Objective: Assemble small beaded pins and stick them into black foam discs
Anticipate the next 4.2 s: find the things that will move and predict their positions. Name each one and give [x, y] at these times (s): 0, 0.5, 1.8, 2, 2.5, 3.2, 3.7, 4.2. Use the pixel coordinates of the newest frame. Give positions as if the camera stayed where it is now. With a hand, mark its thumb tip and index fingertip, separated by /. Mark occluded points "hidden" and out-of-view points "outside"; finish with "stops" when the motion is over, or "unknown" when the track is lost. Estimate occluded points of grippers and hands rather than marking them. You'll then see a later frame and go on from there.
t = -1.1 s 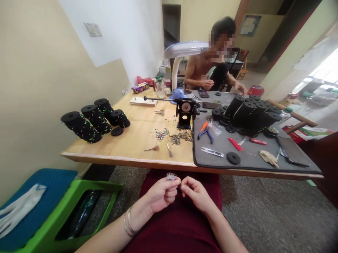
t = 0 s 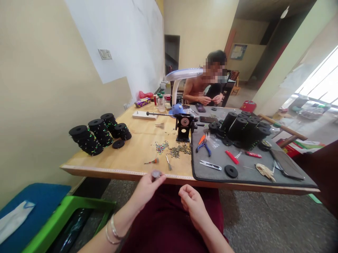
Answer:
grey round-headed wire pin bundle: [156, 174] hidden [137, 156] stops
silver thread snips: [211, 165] [211, 165] [211, 165] [207, 164] [202, 182] [186, 193] [201, 171] [209, 168]
thin line with small beads: hidden hidden [184, 186] [184, 187] [184, 191] [184, 196] [181, 192] [178, 187]
left hand: [165, 175]/[162, 177] [141, 161]/[143, 157] [183, 188]/[181, 192] [184, 190]/[181, 195] [185, 193]/[183, 199] [189, 197]/[184, 202] [187, 193]/[183, 199] [175, 171]/[170, 177]
right hand: [180, 190]/[183, 196] [185, 185]/[185, 191] [198, 182]/[197, 184] [212, 170]/[209, 168] [204, 184]/[202, 181] [191, 194]/[190, 203] [202, 172]/[204, 174] [181, 186]/[173, 193]

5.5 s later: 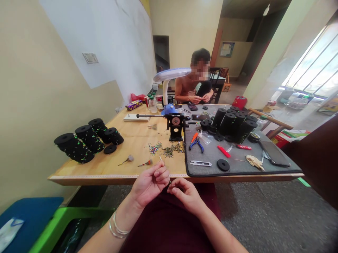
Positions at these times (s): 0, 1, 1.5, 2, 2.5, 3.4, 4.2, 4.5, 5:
thin line with small beads: [170, 184] [172, 181] [172, 179] [172, 177] [171, 177] [172, 176] stops
left hand: [162, 163]/[158, 168] [162, 163]/[160, 166] [161, 160]/[159, 161] [162, 158]/[160, 158] [161, 158]/[160, 158] [162, 156]/[159, 157] [161, 155]/[160, 156] [162, 155]/[160, 155] [164, 156]/[163, 156]
right hand: [172, 189]/[172, 189] [173, 187]/[171, 185] [175, 187]/[177, 193] [178, 184]/[175, 193] [173, 188]/[174, 191] [175, 189]/[174, 192] [172, 189]/[168, 193] [173, 189]/[168, 199] [173, 192]/[169, 187]

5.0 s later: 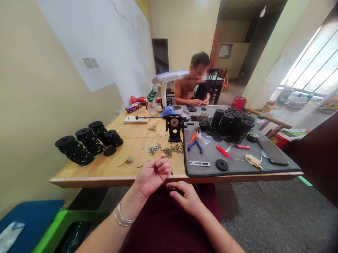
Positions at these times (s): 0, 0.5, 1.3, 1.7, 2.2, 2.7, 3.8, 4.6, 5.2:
left hand: [162, 156]/[161, 157] [164, 157]/[162, 159] [163, 156]/[161, 157] [164, 156]/[162, 157] [164, 155]/[161, 156] [165, 157]/[163, 159] [166, 156]/[162, 159] [169, 155]/[164, 160] [170, 156]/[164, 160]
right hand: [171, 192]/[167, 187] [174, 181]/[173, 185] [174, 187]/[171, 189] [174, 178]/[172, 182] [174, 183]/[171, 188] [174, 178]/[174, 183] [174, 177]/[173, 183] [176, 181]/[173, 179] [175, 180]/[175, 186]

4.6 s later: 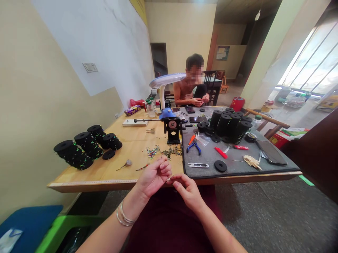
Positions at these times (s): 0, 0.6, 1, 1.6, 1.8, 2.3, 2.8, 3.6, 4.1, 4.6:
thin line with small beads: [170, 179] [170, 180] [170, 181] [171, 180] [171, 180] [168, 179] [170, 181] [145, 180] [140, 183] [147, 180]
left hand: [166, 158]/[161, 163] [167, 158]/[161, 163] [167, 158]/[162, 163] [168, 159]/[163, 164] [168, 159]/[163, 163] [171, 161]/[168, 165] [166, 159]/[162, 163] [132, 174]/[132, 176] [130, 196]/[135, 189] [141, 196]/[144, 181]
right hand: [174, 183]/[171, 181] [173, 182]/[173, 188] [174, 183]/[171, 184] [174, 180]/[171, 186] [174, 182]/[171, 188] [170, 178]/[170, 182] [172, 183]/[171, 189] [152, 180]/[152, 184] [148, 180]/[147, 183] [152, 179]/[152, 183]

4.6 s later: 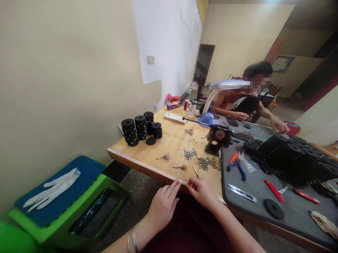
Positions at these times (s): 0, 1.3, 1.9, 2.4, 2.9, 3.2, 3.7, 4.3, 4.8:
thin line with small beads: [183, 183] [194, 187] [195, 189] [206, 200] [218, 209] [217, 206] [218, 206] [221, 209] [223, 207]
left hand: [176, 198]/[181, 183] [182, 200]/[184, 186] [184, 196]/[185, 185] [207, 196]/[204, 202] [217, 206]/[216, 201] [213, 200]/[211, 195] [212, 198]/[208, 193] [220, 202]/[213, 193] [222, 201]/[216, 194]
right hand: [189, 186]/[188, 189] [207, 192]/[205, 196] [208, 195]/[207, 198] [211, 204]/[210, 201] [223, 213]/[218, 205] [222, 219]/[214, 207] [223, 216]/[218, 216] [223, 220]/[219, 223] [223, 214]/[218, 217]

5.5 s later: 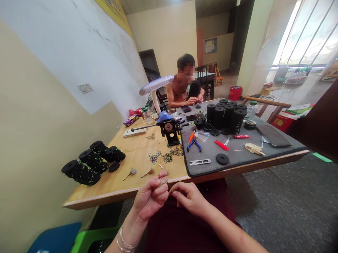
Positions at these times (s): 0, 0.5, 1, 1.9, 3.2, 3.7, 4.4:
left hand: [159, 182]/[158, 177] [160, 181]/[160, 177] [161, 181]/[161, 177] [161, 182]/[162, 176] [166, 180]/[165, 179] [169, 178]/[165, 177] [169, 176]/[165, 175]
right hand: [173, 194]/[170, 196] [171, 189]/[171, 193] [173, 193]/[171, 194] [171, 191]/[170, 193] [172, 186]/[171, 188] [174, 186]/[175, 190] [176, 186]/[178, 192]

